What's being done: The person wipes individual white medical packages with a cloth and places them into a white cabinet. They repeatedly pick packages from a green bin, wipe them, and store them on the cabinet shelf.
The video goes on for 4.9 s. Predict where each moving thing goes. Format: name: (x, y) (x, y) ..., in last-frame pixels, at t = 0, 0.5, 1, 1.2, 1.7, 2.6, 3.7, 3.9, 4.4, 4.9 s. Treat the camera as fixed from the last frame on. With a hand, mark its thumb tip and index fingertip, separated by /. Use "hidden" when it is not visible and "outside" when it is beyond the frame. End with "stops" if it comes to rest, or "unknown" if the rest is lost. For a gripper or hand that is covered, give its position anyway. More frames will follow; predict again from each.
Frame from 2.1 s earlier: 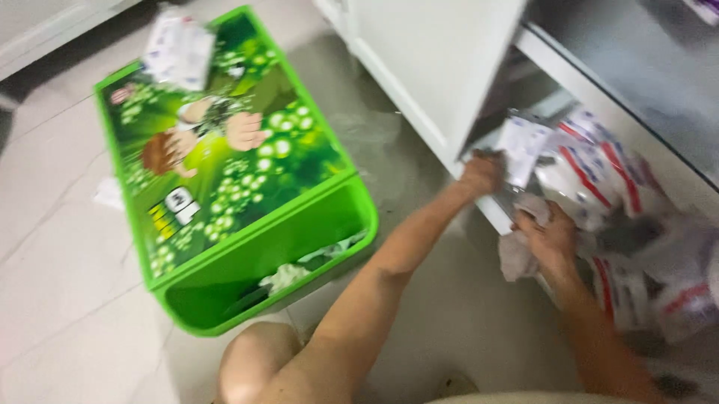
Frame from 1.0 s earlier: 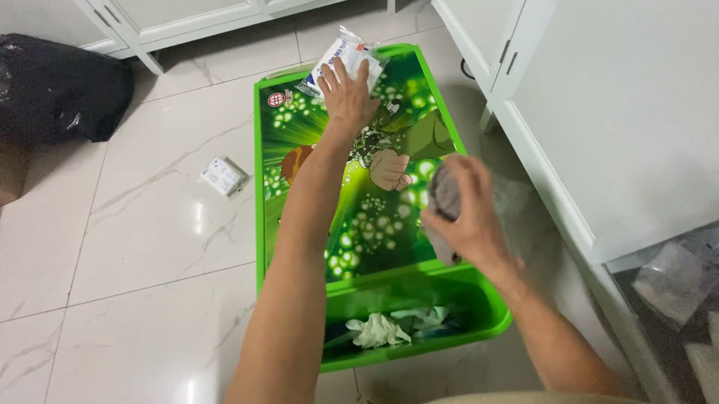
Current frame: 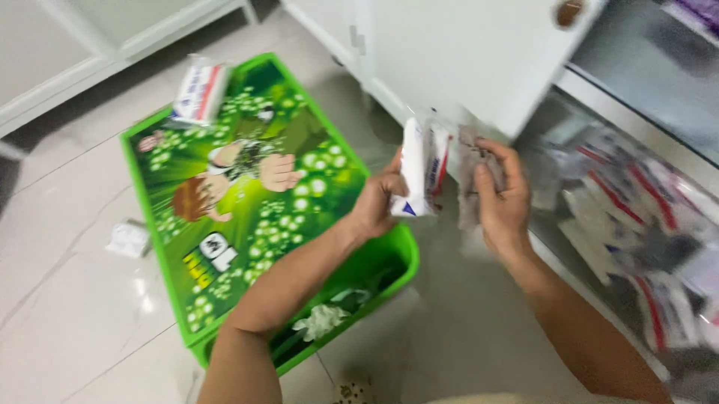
grey-brown cloth: (474, 174) (519, 210) (495, 236) (506, 233) (513, 260) (557, 264) (534, 283) (517, 285) (540, 281) (497, 269)
white cotton package with red stripe: (420, 168) (535, 213) (513, 221) (515, 242) (489, 299) (500, 273) (481, 234) (490, 249) (494, 249) (496, 258)
left hand: (406, 194)/(421, 139) (508, 220)/(538, 226) (496, 237)/(509, 222) (493, 234)/(523, 232) (486, 269)/(499, 281) (485, 256)/(508, 260) (488, 238)/(489, 233) (500, 258)/(502, 249) (502, 260)/(502, 252) (482, 251)/(512, 259)
right hand: (479, 167)/(480, 148) (509, 229)/(517, 192) (487, 254)/(512, 222) (498, 237)/(526, 208) (517, 265)/(521, 250) (583, 258)/(555, 250) (557, 280)/(530, 269) (511, 282)/(502, 270) (537, 276)/(525, 279) (481, 288)/(503, 258)

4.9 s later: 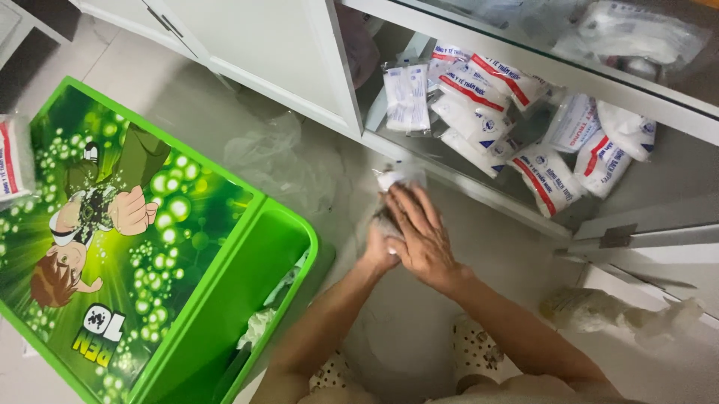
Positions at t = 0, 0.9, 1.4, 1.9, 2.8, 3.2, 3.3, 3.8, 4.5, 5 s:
grey-brown cloth: (390, 213) (418, 252) (533, 193) (582, 145) (308, 231) (304, 233) (312, 231) (335, 223) (385, 164) (364, 178)
white cotton package with red stripe: (397, 196) (409, 210) (560, 143) (637, 147) hidden hidden hidden hidden (602, 139) (602, 139)
white cotton package with red stripe: (12, 158) (12, 158) (12, 158) (12, 158) (12, 158) (4, 147) (9, 151) (73, 135) (346, 185) (376, 214)
left hand: (378, 198)/(412, 191) (383, 196)/(386, 172) (406, 196)/(409, 169) (435, 200)/(441, 175) (104, 131)/(81, 118) (32, 174)/outside (45, 177)/outside (70, 171)/(36, 164) (326, 226)/(348, 196) (362, 202)/(383, 196)
right hand: (384, 236)/(389, 201) (417, 221)/(409, 224) (527, 178)/(514, 186) (629, 144)/(615, 132) (297, 223)/(289, 213) (292, 222)/(287, 219) (298, 220)/(295, 216) (324, 211)/(318, 208) (380, 172)/(379, 150) (368, 203)/(372, 164)

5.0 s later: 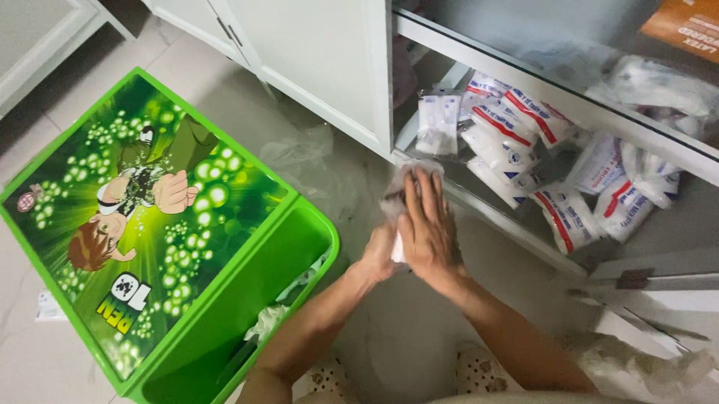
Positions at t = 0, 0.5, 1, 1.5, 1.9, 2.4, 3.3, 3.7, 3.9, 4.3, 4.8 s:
grey-brown cloth: (404, 191) (412, 213) (420, 199) (458, 237) (408, 254) (446, 213) (449, 266) (420, 244) (443, 210) (442, 206) (423, 210)
white cotton package with red stripe: (404, 230) (401, 222) (421, 255) (424, 244) (403, 213) (433, 245) (406, 219) (422, 241) (427, 256) (430, 258) (419, 231)
left hand: (396, 215)/(416, 212) (391, 214)/(405, 204) (409, 236)/(427, 237) (402, 230)/(428, 232) (382, 212)/(414, 209) (413, 238)/(434, 240) (390, 207)/(388, 189) (411, 225)/(433, 217) (426, 242)/(435, 239) (424, 269)/(433, 254) (405, 212)/(431, 218)
right hand: (405, 214)/(414, 179) (418, 231)/(428, 204) (432, 195)/(424, 203) (476, 186)/(453, 194) (415, 252)/(435, 221) (453, 195)/(443, 205) (471, 250)/(447, 255) (424, 250)/(445, 217) (437, 219)/(453, 193) (449, 191)/(438, 205) (432, 215)/(433, 193)

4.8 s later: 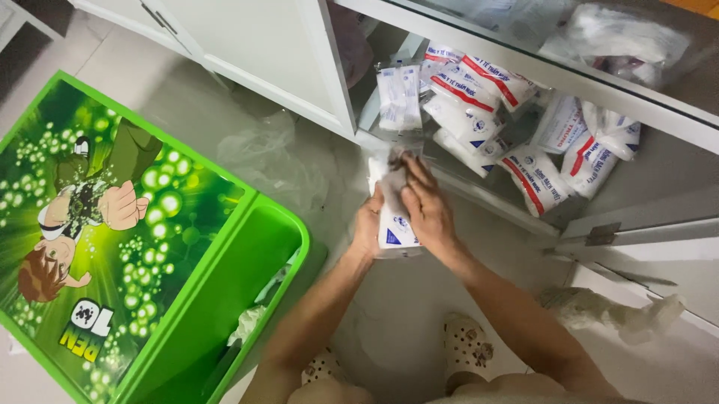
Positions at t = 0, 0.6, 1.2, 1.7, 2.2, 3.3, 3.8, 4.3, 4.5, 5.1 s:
grey-brown cloth: (397, 185) (401, 274) (431, 178) (418, 266) (447, 281) hidden hidden (313, 184) (244, 223) (148, 275)
white cotton package with red stripe: (394, 208) (376, 190) (424, 235) (387, 213) (403, 209) hidden hidden hidden hidden hidden
white cotton package with red stripe: hidden hidden hidden hidden hidden hidden hidden (142, 332) (142, 332) (87, 315)
left hand: (380, 189)/(407, 192) (357, 182)/(382, 178) (416, 214)/(412, 192) (371, 186)/(378, 182) (375, 179)/(385, 169) (427, 197)/(431, 183) (361, 221)/(365, 201) outside (10, 356)/(5, 351) (129, 301)/(76, 317)
right hand: (407, 189)/(405, 166) (412, 257)/(401, 275) (450, 178)/(442, 165) (413, 243)/(414, 228) (442, 234)/(434, 243) unknown

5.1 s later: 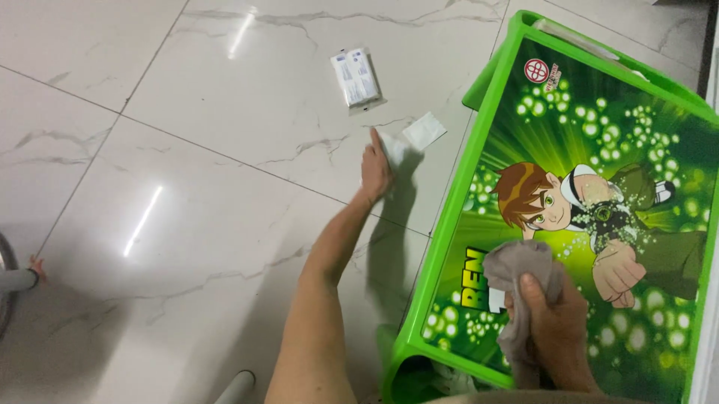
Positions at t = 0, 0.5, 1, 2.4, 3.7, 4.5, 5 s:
grey-brown cloth: (521, 294) (525, 288) (517, 281) (673, 378) (661, 376) outside outside
white cotton package with red stripe: (390, 155) (381, 94) (370, 78) (585, 314) (585, 314) (632, 386) outside
white package with blue print: (357, 79) (349, 74) (339, 61) (601, 255) stops
flat white square sachet: (425, 131) (425, 131) (425, 131) (431, 134) (424, 152) (599, 209) (599, 209)
left hand: (391, 170)/(372, 129) (384, 104)/(361, 77) (365, 98)/(355, 88) (429, 126)/(429, 117) (425, 165)/(426, 162) (609, 389)/(671, 380) outside
right hand: (527, 279)/(525, 276) (536, 290)/(538, 275) (526, 281)/(528, 263) (692, 370)/(689, 367) (689, 364)/(688, 355) outside outside

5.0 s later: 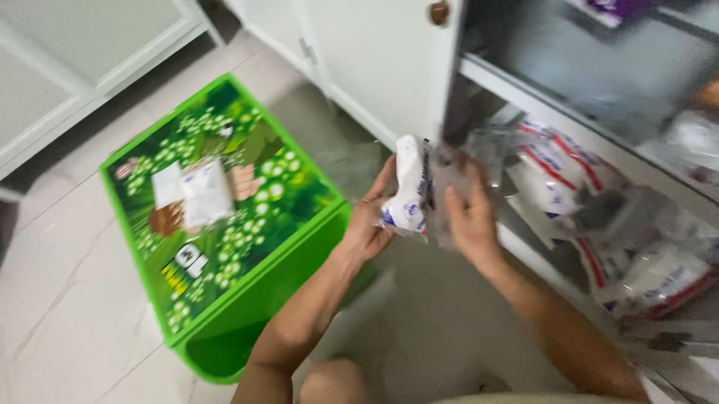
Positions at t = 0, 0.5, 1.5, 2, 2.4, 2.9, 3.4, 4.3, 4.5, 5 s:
grey-brown cloth: (449, 191) (432, 180) (432, 198) (461, 198) (458, 186) (438, 208) (419, 246) (478, 234) (460, 238) (482, 239)
white cotton package with red stripe: (409, 187) (429, 226) (441, 247) (452, 252) (443, 242) (439, 244) (407, 212) (442, 228) (437, 225) (461, 263)
left hand: (395, 197)/(394, 159) (429, 211)/(442, 196) (433, 231)/(441, 216) (437, 229)/(455, 218) (443, 242)/(449, 225) (434, 225)/(437, 215) (406, 206)/(408, 202) (439, 218)/(443, 213) (440, 216)/(417, 195) (456, 235)/(463, 237)
right hand: (446, 187)/(456, 154) (437, 199)/(447, 166) (448, 186)/(436, 191) (483, 180)/(472, 186) (479, 180)/(470, 171) (453, 217)/(448, 198) (428, 254)/(422, 235) (480, 227)/(475, 219) (456, 241)/(462, 222) (486, 206)/(478, 195)

